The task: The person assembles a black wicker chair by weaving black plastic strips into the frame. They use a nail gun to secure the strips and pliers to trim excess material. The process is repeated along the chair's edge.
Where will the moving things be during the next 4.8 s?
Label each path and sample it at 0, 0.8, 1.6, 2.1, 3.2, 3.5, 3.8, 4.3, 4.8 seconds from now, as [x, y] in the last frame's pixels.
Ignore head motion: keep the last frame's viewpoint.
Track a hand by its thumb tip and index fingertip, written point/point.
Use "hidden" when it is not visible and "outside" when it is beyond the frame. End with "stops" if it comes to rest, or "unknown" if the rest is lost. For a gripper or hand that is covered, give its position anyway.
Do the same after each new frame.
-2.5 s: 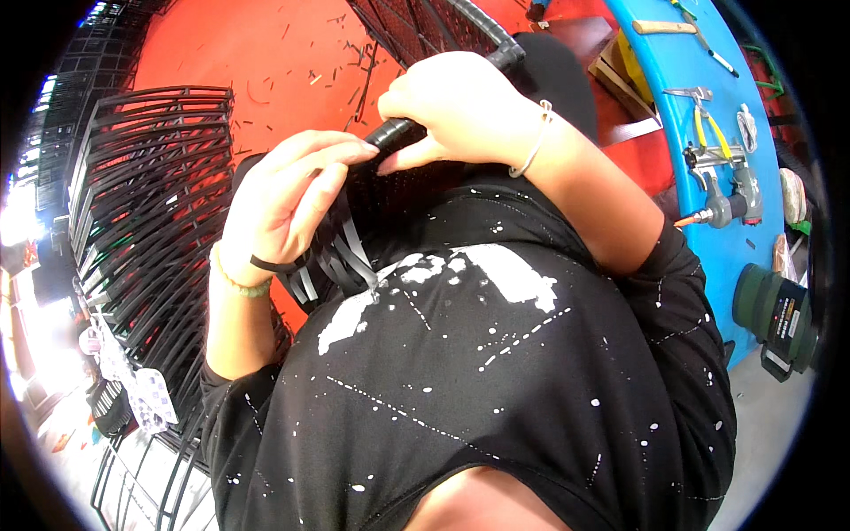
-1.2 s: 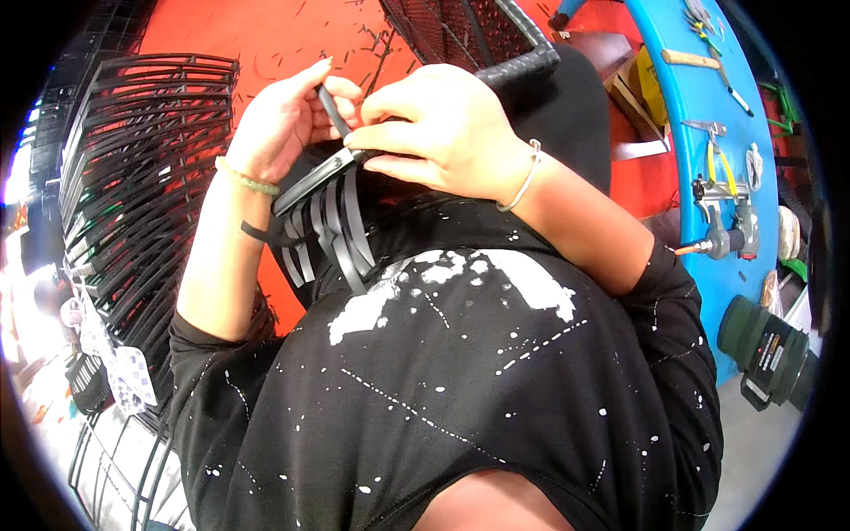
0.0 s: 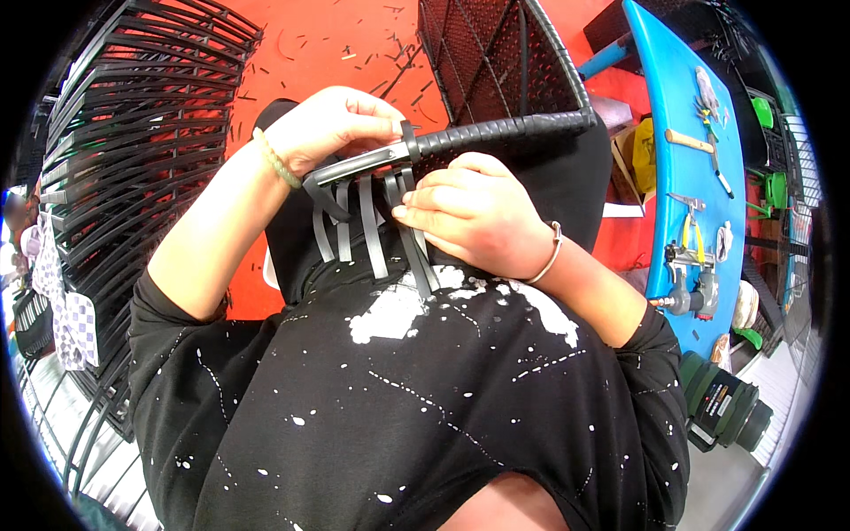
black wicker chair frame: [485, 113] [485, 112] [480, 112] [494, 92] [509, 92] [508, 91] [509, 83] [478, 93] [480, 99]
black plastic strip: [409, 141] [417, 148] [415, 180] [413, 155] [398, 135] [407, 138] [407, 131] hidden hidden
left hand: [401, 128]/[407, 135] [398, 124]/[422, 139] [396, 187]/[409, 164] [403, 180]/[404, 166] [390, 119]/[378, 135] [406, 133]/[379, 152] [401, 122]/[381, 149] [379, 76]/[340, 92] [405, 79]/[375, 102]
right hand: [421, 227]/[409, 219] [420, 193]/[415, 176] [431, 187]/[432, 181] [424, 165]/[413, 141] [401, 163]/[419, 131] [401, 162]/[421, 134] [411, 161]/[424, 126] [714, 243]/[708, 248] [705, 294]/[690, 294]

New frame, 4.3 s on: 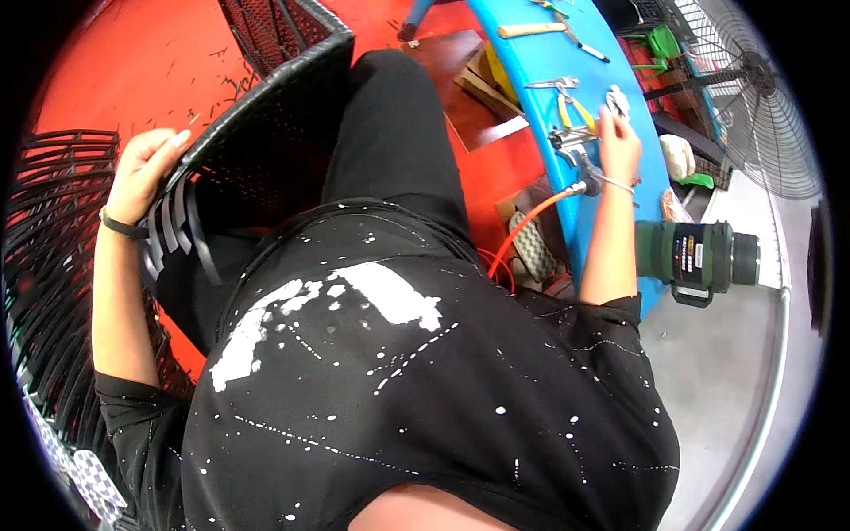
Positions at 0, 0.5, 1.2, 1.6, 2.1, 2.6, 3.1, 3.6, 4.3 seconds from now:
black wicker chair frame: [272, 100] [267, 106] [249, 103] [250, 100] [252, 97] [254, 88] [253, 96] [256, 96] [264, 97]
gray pneumatic nail gun: [584, 157] [599, 165] [628, 177] [377, 106] [267, 218] [250, 205] [262, 221] [262, 226] [542, 60]
left hand: [182, 137]/[161, 168] [198, 129]/[188, 161] [204, 125]/[195, 158] [201, 130]/[199, 159] [205, 126]/[198, 160] [202, 128]/[201, 160] [201, 127]/[204, 156] [202, 129]/[193, 162] [193, 131]/[188, 161]
right hand: [600, 111]/[598, 120] [624, 166]/[609, 174] [641, 160]/[640, 165] [437, 144]/[439, 105] [355, 220]/[292, 176] [345, 211]/[281, 156] [349, 223]/[289, 180] [343, 222]/[291, 185] [507, 109]/[525, 78]

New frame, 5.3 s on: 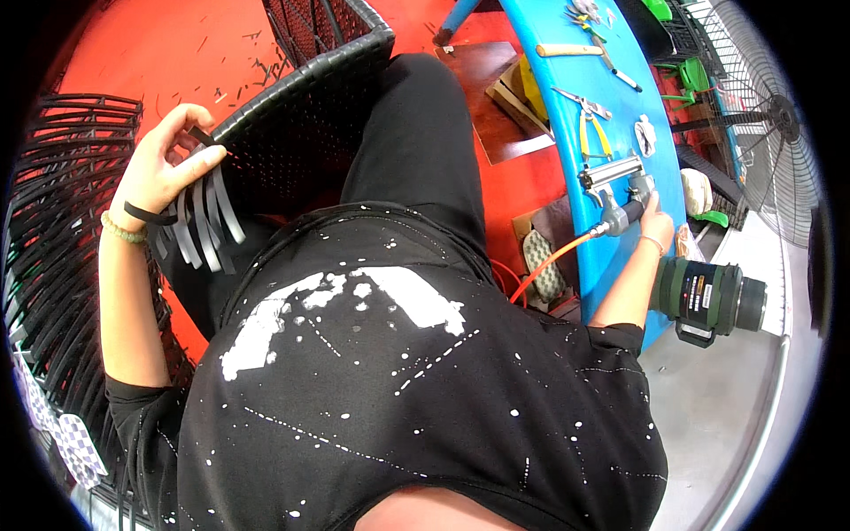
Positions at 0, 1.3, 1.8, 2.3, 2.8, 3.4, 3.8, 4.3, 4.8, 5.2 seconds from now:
black wicker chair frame: [305, 93] [282, 102] [274, 112] [285, 113] [280, 100] [295, 95] [283, 95] [311, 90] [327, 67] [328, 71]
yellow-handled pliers: [588, 122] [298, 87] [282, 93] [262, 98] [296, 34] [596, 118] stops
black plastic strip: hidden hidden hidden hidden hidden hidden hidden [218, 171] [228, 103] [223, 141]
left hand: [217, 150]/[207, 129] [247, 170]/[223, 165] [248, 168]/[223, 163] [246, 169]/[225, 157] [246, 167]/[224, 163] [218, 139]/[223, 141] [216, 160]/[222, 149] [233, 171]/[254, 158] [218, 97]/[191, 180] [191, 80]/[160, 155]
right hand: [650, 189]/[649, 218] [355, 90]/[315, 34] [348, 80]/[295, 37] [333, 63]/[260, 42] [365, 53]/[336, 4] [584, 141]/[623, 145] [303, 108]/[300, 51] [294, 175]/[318, 129] [275, 191]/[294, 145] [266, 195]/[290, 148]

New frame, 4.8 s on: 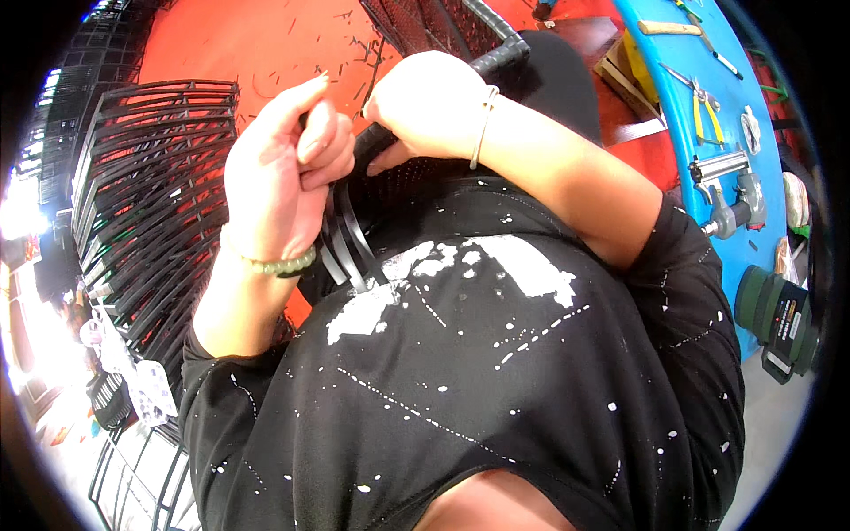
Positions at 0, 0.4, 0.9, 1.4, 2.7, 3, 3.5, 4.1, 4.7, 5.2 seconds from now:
black wicker chair frame: [425, 42] [426, 46] [404, 45] [391, 63] [402, 94] [395, 92] [377, 89] [362, 72] [386, 69] [408, 62]
black plastic strip: [323, 82] [324, 117] [325, 141] [311, 133] [339, 160] [336, 156] [337, 161] [334, 175] [338, 170] [315, 150]
left hand: [311, 77]/[291, 157] [280, 63]/[256, 135] [302, 89]/[332, 119] [312, 137]/[293, 87] [328, 157]/[340, 155] [329, 154]/[344, 157] [328, 175]/[333, 148] [337, 207]/[332, 184] [330, 192]/[328, 177] [313, 152]/[323, 152]
right hand: [383, 165]/[400, 120] [373, 169]/[396, 123] [358, 166]/[334, 132] [358, 167]/[338, 147] [384, 217]/[354, 217] [363, 185]/[341, 173] [349, 177]/[343, 168] [355, 177]/[319, 157] [359, 171]/[333, 156] [344, 174]/[350, 147]

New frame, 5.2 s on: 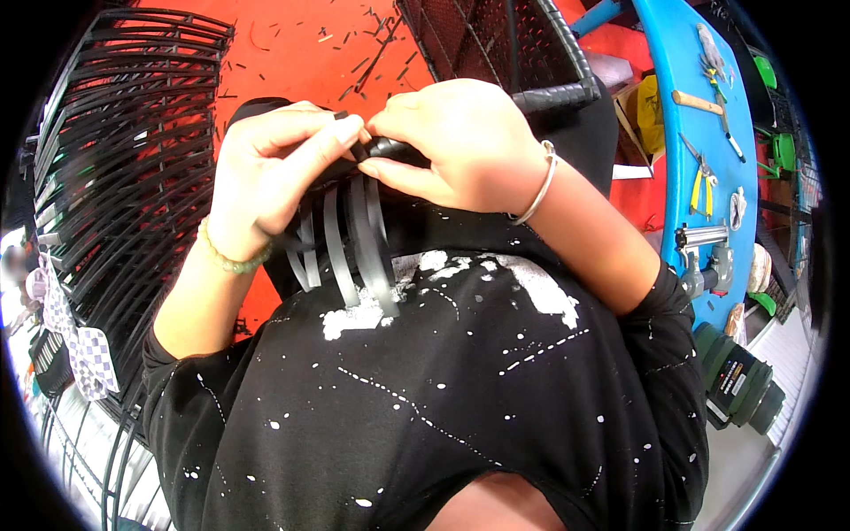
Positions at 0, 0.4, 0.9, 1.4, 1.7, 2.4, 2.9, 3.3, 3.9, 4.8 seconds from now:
black wicker chair frame: [491, 72] [488, 71] [487, 66] [467, 58] [472, 60] [467, 51] [456, 46] [455, 40] [457, 32] [466, 35]
gray pneumatic nail gun: [705, 262] [705, 262] [705, 262] [705, 262] [705, 262] [704, 260] [709, 271] [753, 231] [430, 177] [418, 169]
black plastic strip: [351, 133] [351, 138] [338, 129] [346, 45] [348, 38] [344, 34] [336, 39] [335, 36] [338, 34] [345, 29]
left hand: [349, 135]/[358, 138] [343, 124]/[342, 140] [357, 117]/[330, 151] [361, 37]/[331, 67] [361, 31]/[323, 66] [366, 29]/[333, 58] [375, 29]/[333, 65] [370, 28]/[327, 65] [368, 29]/[343, 62] [356, 25]/[324, 61]
right hand: [376, 170]/[389, 140] [365, 172]/[388, 141] [364, 163]/[382, 128] [367, 88]/[375, 46] [520, 96]/[546, 44] [715, 269]/[699, 270] [727, 261]/[718, 255] [694, 210]/[707, 188] [487, 212]/[461, 142] [478, 204]/[455, 147]

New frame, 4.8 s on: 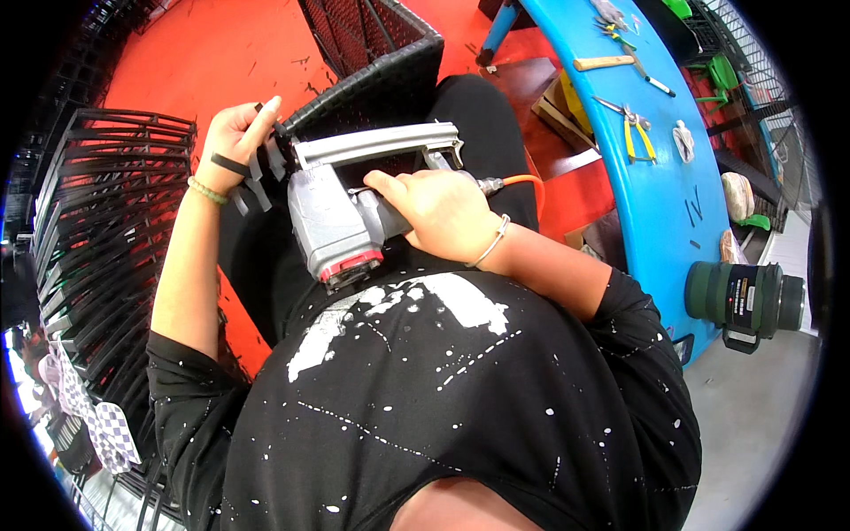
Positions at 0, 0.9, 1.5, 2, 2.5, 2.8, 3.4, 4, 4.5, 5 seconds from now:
black wicker chair frame: [361, 88] [368, 97] [375, 104] [372, 139] [347, 145] [337, 142] [342, 154] [343, 154] [352, 149] [359, 143]
gray pneumatic nail gun: [352, 206] [664, 196] [655, 189] [571, 182] stops
yellow-handled pliers: [634, 127] [634, 127] [634, 127] [629, 122] [457, 98] [325, 167] [305, 173] [311, 171] [561, 54] [630, 123]
black plastic strip: [263, 112] [268, 111] [283, 187] [283, 187] [283, 187] [283, 187] [283, 187] [283, 187] hidden hidden
left hand: [278, 106]/[263, 140] [277, 110]/[268, 133] [302, 161]/[289, 155] [313, 219]/[299, 198] [320, 219]/[299, 204] [318, 217]/[297, 197] [319, 217]/[296, 202] [322, 216]/[298, 198] [287, 217]/[287, 186] [283, 237]/[288, 216]
right hand: [411, 221]/[373, 178] [673, 194]/[662, 183] [680, 180]/[689, 199] [621, 129]/[651, 143] [491, 120]/[501, 71] [409, 164]/[377, 101] [390, 158]/[354, 103] [398, 140]/[354, 108] [558, 85]/[581, 49] [629, 131]/[660, 123]

